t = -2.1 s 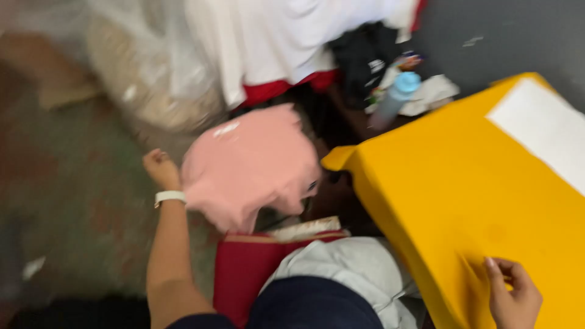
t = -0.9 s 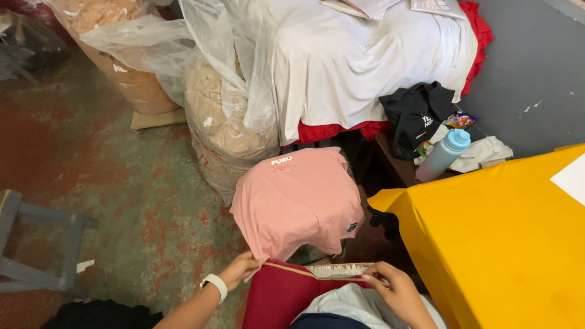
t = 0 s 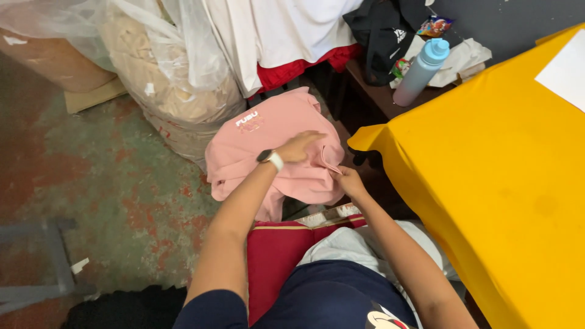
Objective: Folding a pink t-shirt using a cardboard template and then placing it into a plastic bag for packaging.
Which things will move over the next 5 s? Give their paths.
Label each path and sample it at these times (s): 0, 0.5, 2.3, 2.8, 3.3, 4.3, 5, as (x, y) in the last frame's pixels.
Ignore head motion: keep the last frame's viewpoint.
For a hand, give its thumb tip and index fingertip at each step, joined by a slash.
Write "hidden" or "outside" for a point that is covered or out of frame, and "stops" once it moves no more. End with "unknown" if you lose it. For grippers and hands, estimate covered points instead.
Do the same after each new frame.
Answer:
pink t-shirt: (274, 148) (260, 145) outside (335, 30) (551, 167) outside (583, 270)
left hand: (306, 159)/(323, 138) (187, 124)/(191, 111) unknown
right hand: (330, 173)/(328, 173) (346, 164)/(341, 154) outside outside outside outside outside

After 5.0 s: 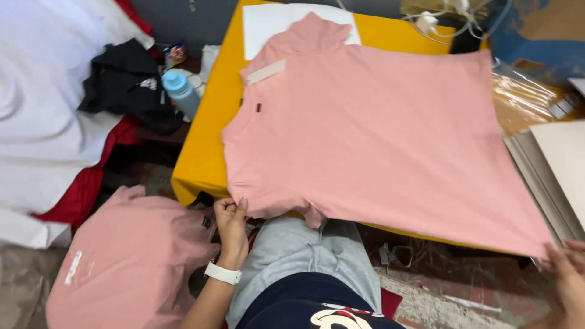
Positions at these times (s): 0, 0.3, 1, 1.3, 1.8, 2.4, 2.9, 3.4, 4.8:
pink t-shirt: (375, 142) (362, 139) (349, 122) (337, 117) (346, 121) (343, 122) (338, 128) (331, 121) (348, 128)
left hand: (245, 199)/(234, 201) (231, 202)/(221, 202) (230, 197)/(218, 198) (217, 200)/(216, 198) (235, 176)/(221, 146) (242, 85)/(232, 70) (249, 73)/(244, 63) (239, 63)/(239, 57) (215, 71)/(216, 57)
right hand: (547, 242)/(557, 246) (396, 195)/(394, 178) (216, 154)/(215, 150) (222, 121)/(222, 109) (250, 166)/(237, 144) (264, 51)/(260, 44) (266, 57)/(269, 54) (284, 16)/(289, 9) (317, 72)/(314, 72)

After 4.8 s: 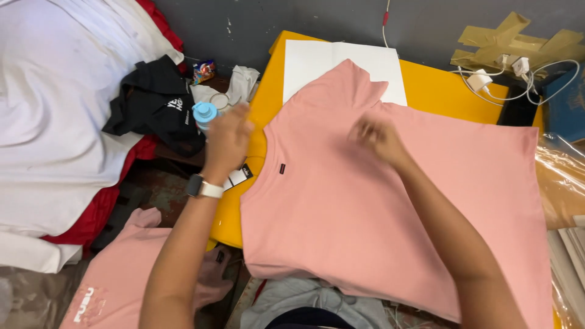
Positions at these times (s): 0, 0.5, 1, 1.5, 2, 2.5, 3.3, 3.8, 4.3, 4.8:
pink t-shirt: (388, 201) (388, 201) (388, 201) (388, 201) (388, 201) (388, 201) (387, 200) (379, 209) (397, 184) (394, 192)
beige cardboard template sheet: hidden outside (554, 290) (356, 239) (305, 189) (292, 188) (292, 186) (296, 187) (322, 164) (318, 160)
left hand: (249, 128)/(251, 113) (324, 197)/(327, 166) (406, 246)/(408, 233) (302, 241)/(295, 220) (259, 208)/(253, 195) (237, 286)/(234, 287) (286, 295)/(283, 262) (286, 278)/(271, 274) (302, 150)/(301, 155) (296, 154)/(294, 158)
right hand: (359, 140)/(355, 140) outside outside/(516, 319) (389, 200)/(391, 189) (332, 151)/(334, 144) (297, 221)/(288, 183) (287, 224)/(278, 187) (299, 226)/(283, 194) (324, 199)/(309, 177) (417, 285)/(429, 261)

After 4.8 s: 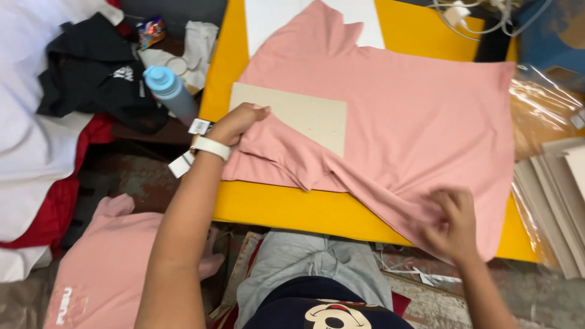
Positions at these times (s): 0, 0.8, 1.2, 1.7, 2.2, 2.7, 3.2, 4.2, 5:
pink t-shirt: (375, 137) (374, 125) (376, 122) (391, 129) (377, 137) (375, 145) (387, 134) (349, 161) (309, 138)
left hand: (269, 109)/(267, 114) (265, 103)/(265, 109) (266, 102)/(263, 109) (269, 108)/(263, 109) (269, 109)/(269, 103) (223, 167)/(191, 146) (271, 135)/(267, 108) (248, 106)/(250, 102) (277, 165)/(270, 163)
right hand: (405, 223)/(415, 198) (504, 172)/(504, 178) (503, 172)/(523, 159) (318, 173)/(314, 172) (280, 147)/(266, 143) (283, 145)/(261, 143) (287, 120)/(274, 120) (270, 211)/(272, 198) (276, 192)/(273, 175)

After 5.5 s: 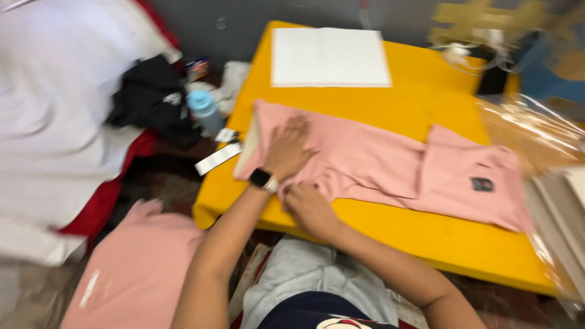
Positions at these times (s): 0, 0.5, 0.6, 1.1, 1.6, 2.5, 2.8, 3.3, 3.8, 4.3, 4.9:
pink t-shirt: (379, 164) (363, 161) (365, 161) (370, 162) (368, 161) (374, 163) (381, 165) (379, 168) (376, 167) (383, 165) (383, 166)
left hand: (318, 150)/(310, 124) (316, 146)/(307, 123) (315, 146)/(307, 125) (316, 147)/(308, 126) (303, 138)/(306, 126) (295, 140)/(301, 138) (283, 105)/(285, 106) (282, 128)/(272, 106) (251, 108)/(253, 108) (266, 116)/(267, 101) (258, 115)/(263, 102)
right hand: (285, 211)/(284, 205) (447, 134)/(421, 120) (452, 132)/(439, 128) (543, 192)/(535, 176) (495, 199)/(486, 173) (353, 179)/(349, 179) (354, 138)/(353, 112) (328, 135)/(323, 125) (281, 154)/(278, 140) stops

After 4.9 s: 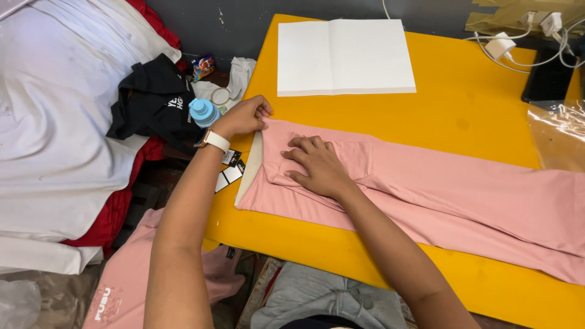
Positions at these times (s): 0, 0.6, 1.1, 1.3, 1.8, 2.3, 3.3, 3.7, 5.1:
pink t-shirt: (407, 192) (407, 193) (408, 192) (405, 192) (407, 191) (406, 191) (408, 196) (406, 201) (249, 167)
left hand: (264, 128)/(270, 112) (269, 125)/(271, 114) (272, 130)/(271, 125) (270, 119)/(267, 124) (270, 117)/(268, 118) (267, 114)/(266, 120) (262, 130)/(254, 123) (289, 152)/(281, 135) (268, 173)/(262, 150)
right hand: (289, 176)/(287, 160) (288, 176)/(286, 160) (290, 177)/(287, 161) (290, 176)/(287, 161) (289, 175)/(286, 160) (284, 183)/(278, 159) (281, 193)/(274, 162) (296, 179)/(286, 162) (244, 71)/(243, 56)

